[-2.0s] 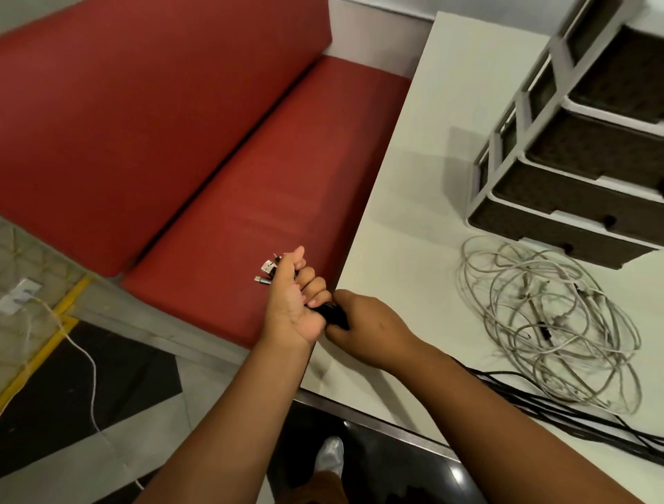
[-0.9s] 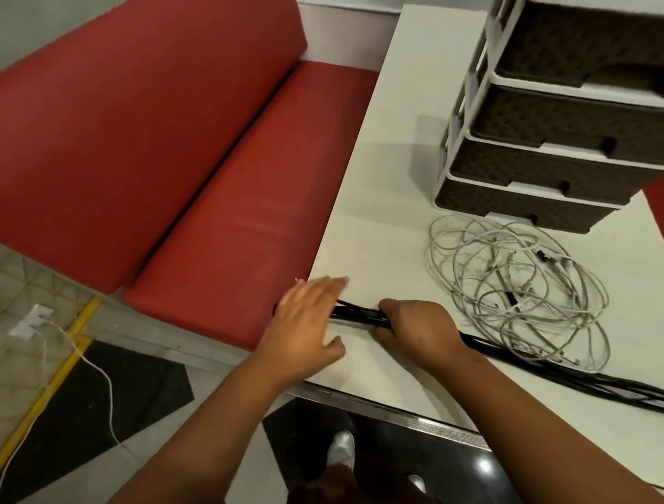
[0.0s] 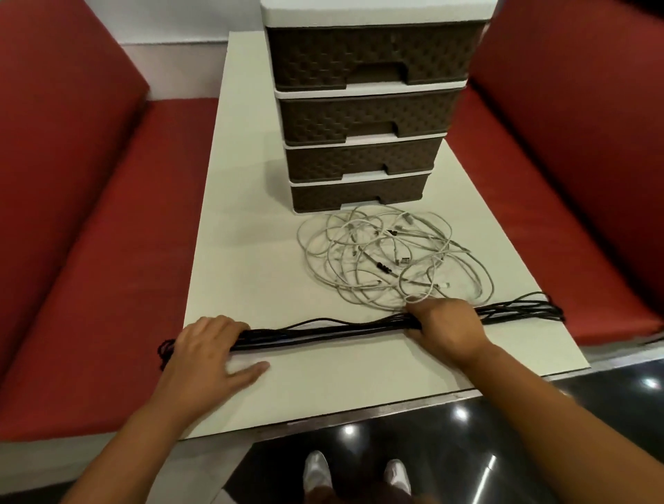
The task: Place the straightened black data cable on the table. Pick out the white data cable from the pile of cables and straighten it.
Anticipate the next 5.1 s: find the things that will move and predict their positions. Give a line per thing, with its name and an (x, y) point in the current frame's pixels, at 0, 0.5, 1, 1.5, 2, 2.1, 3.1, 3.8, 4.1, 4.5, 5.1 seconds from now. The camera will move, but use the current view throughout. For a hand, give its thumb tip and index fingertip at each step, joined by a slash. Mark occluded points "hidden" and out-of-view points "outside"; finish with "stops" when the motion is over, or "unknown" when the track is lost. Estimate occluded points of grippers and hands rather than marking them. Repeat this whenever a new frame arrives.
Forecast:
bundle of black cables: (363, 328) (386, 326) (390, 322) (392, 326) (395, 325) (375, 324) stops
bunch of white USB cables: (389, 258) (389, 258) (389, 258) (389, 258) (389, 258) (389, 258) (438, 199) (394, 195) (405, 200) (413, 191) (409, 122)
left hand: (265, 362)/(247, 335) (378, 340)/(373, 340) (381, 330)/(369, 339) (383, 334)/(370, 340) (397, 339)/(372, 317) (397, 340)/(371, 315) (352, 261)/(334, 247) (388, 122)/(419, 130) (428, 129)/(443, 113) (427, 103)/(447, 94) outside
right hand: (401, 330)/(408, 317) (419, 338)/(429, 323) (539, 298)/(550, 296) (555, 303)/(547, 301) (519, 308)/(512, 261) (509, 297)/(501, 263) (471, 145)/(467, 161) (426, 201)/(415, 209) (444, 205)/(430, 218) (432, 212)/(419, 241) (475, 102)/(470, 131)

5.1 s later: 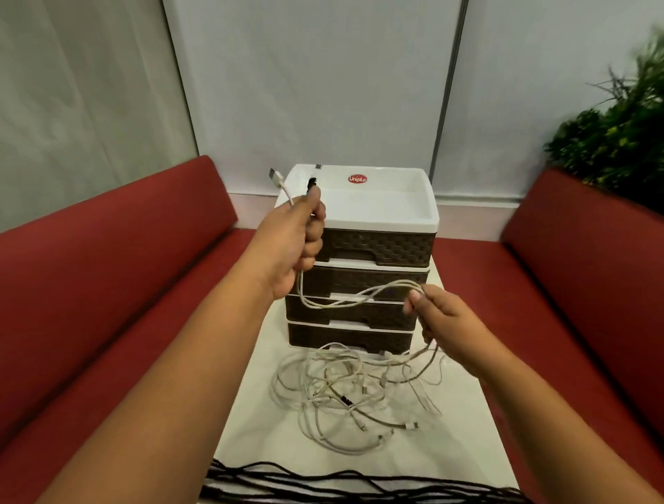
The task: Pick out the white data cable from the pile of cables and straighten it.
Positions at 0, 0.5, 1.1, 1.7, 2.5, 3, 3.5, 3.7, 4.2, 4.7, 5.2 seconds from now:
bunch of white USB cables: (353, 298) (390, 163) (397, 39) (400, 24) (224, 443) outside outside outside outside (343, 418) (355, 397)
thin white data cable: hidden hidden hidden hidden hidden hidden hidden hidden hidden (388, 410) (364, 352)
left hand: (317, 188)/(323, 214) (365, 144)/(367, 173) (309, 113)/(316, 145) (289, 158)/(304, 198) outside outside outside (142, 466)/outside (272, 375)/(276, 409) (341, 321)/(358, 339) (359, 304)/(386, 328)
right hand: (409, 291)/(405, 312) (403, 216)/(403, 217) (420, 192)/(417, 200) (463, 105)/(446, 115) outside outside outside outside (381, 487)/(375, 477) (386, 416)/(391, 421) (355, 375)/(355, 385)

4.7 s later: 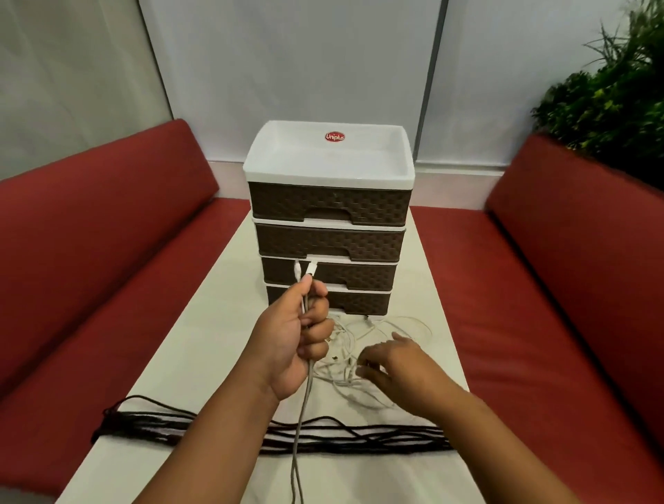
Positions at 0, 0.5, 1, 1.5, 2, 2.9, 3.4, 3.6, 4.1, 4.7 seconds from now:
bunch of white USB cables: (309, 369) (321, 349) (299, 306) (277, 297) (263, 296) (353, 312) (297, 310) (286, 303) (195, 299) (180, 300)
thin white data cable: (358, 364) (330, 306) (341, 296) (350, 277) (434, 235) (382, 353) (333, 355) (332, 338) (252, 324) (197, 250)
left hand: (308, 277)/(324, 293) (326, 260)/(354, 284) (277, 214)/(284, 239) (242, 212)/(257, 231) (270, 263)/(285, 288) (366, 273)/(382, 284) (265, 223)/(284, 241) (240, 201)/(262, 220) (70, 151)/(80, 195) (5, 236)/(29, 278)
right hand: (356, 369)/(360, 374) (320, 327)/(319, 337) (379, 331)/(379, 347) (417, 285)/(425, 297) (499, 227)/(480, 198) (356, 287)/(342, 299) (342, 383)/(341, 417) (323, 399)/(317, 379) (310, 410)/(319, 432) (297, 181)/(278, 216)

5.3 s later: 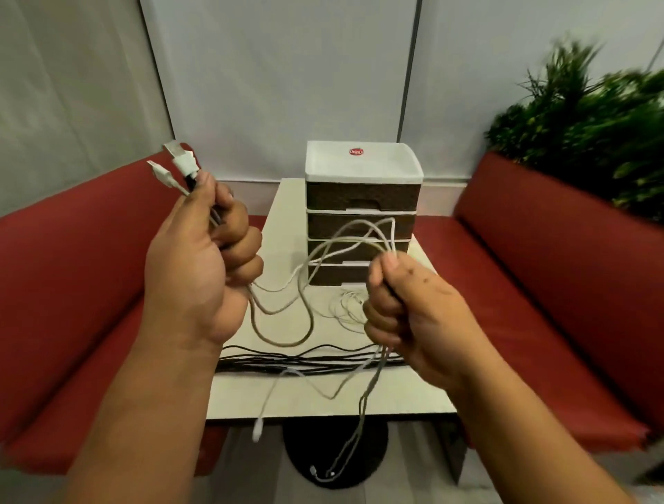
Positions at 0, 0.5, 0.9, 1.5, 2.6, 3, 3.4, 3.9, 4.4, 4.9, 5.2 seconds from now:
bunch of white USB cables: (306, 270) (296, 320) (336, 296) (363, 268) (337, 239) (341, 230) (305, 214) (330, 223) (348, 223) (330, 214) (328, 215)
thin white data cable: (332, 249) (328, 351) (363, 336) (382, 289) hidden hidden hidden hidden hidden hidden hidden
white cable with orange-tipped plug: hidden hidden hidden (381, 318) (348, 219) (359, 249) (350, 236) (370, 197) (374, 172) (370, 127) (384, 89)
left hand: (208, 175)/(223, 205) (276, 186)/(291, 212) (315, 195)/(328, 214) (346, 209)/(356, 217) (339, 192)/(353, 202) (332, 165)/(340, 184) (275, 132)/(288, 149) (340, 154)/(345, 167) (361, 164)/(360, 177) (325, 145)/(330, 158) (321, 147)/(326, 162)
right hand: (383, 258)/(377, 284) (324, 432)/(322, 405) (354, 404)/(355, 409) (383, 312)/(390, 313) (356, 181)/(357, 169) (344, 208)/(337, 215) (382, 273)/(383, 280) (385, 181)/(378, 182) (384, 204)/(381, 199) (397, 215)/(391, 220) (422, 162)/(413, 165)

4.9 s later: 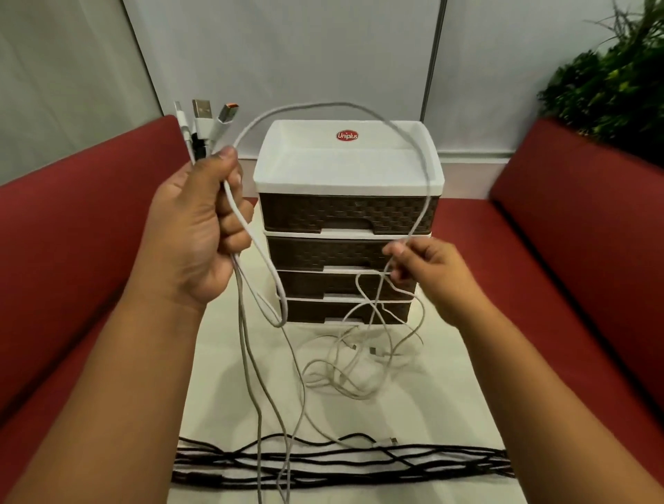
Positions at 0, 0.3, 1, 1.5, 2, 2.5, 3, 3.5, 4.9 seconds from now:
bunch of white USB cables: (242, 291) (237, 292) (217, 312) (215, 352) (221, 453) outside outside outside outside
white cable with orange-tipped plug: (337, 105) (352, 21) (326, 100) (370, 84) (364, 238) (357, 295) (451, 289) (448, 315) outside
left hand: (232, 150)/(234, 181) (227, 154)/(228, 189) (222, 180)/(216, 213) (236, 201)/(226, 238) (232, 284)/(220, 331) (228, 375)/(219, 434) (255, 412)/outside (281, 450)/outside (196, 363)/(192, 447)
right hand: (394, 250)/(384, 257) (437, 171)/(420, 177) (416, 233)/(428, 254) (465, 222)/(453, 217) (444, 364)/(411, 384) (404, 442)/(410, 441) (464, 472)/(468, 473) outside outside

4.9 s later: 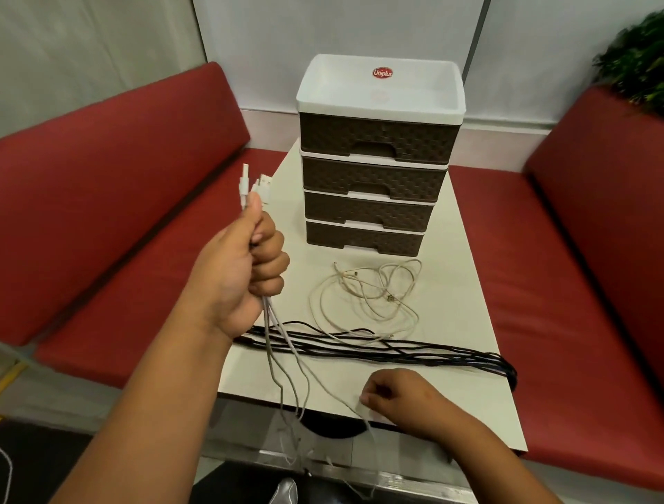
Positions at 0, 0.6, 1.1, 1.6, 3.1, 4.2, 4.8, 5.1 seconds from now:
bunch of white USB cables: (269, 317) (273, 276) (294, 260) (289, 247) (264, 229) (247, 321) (254, 347) (247, 320)
white cable with orange-tipped plug: (327, 390) (292, 351) hidden hidden hidden hidden hidden hidden
white data cable: (348, 312) (364, 288) (318, 214) (296, 255) (316, 284) (458, 438) (321, 424) (288, 407)
left hand: (257, 194)/(253, 242) (277, 193)/(265, 213) (298, 167)/(333, 198) (321, 177)/(308, 199) (236, 130)/(236, 151) (177, 163)/(180, 205) (206, 197)/(210, 233) (211, 190)/(226, 212)
right hand: (362, 397)/(366, 406) (390, 290)/(389, 292) (332, 215)/(328, 216) (359, 222)/(339, 249) (375, 319)/(381, 334) (454, 287)/(442, 324) (420, 340)/(409, 336) (418, 321)/(405, 300)

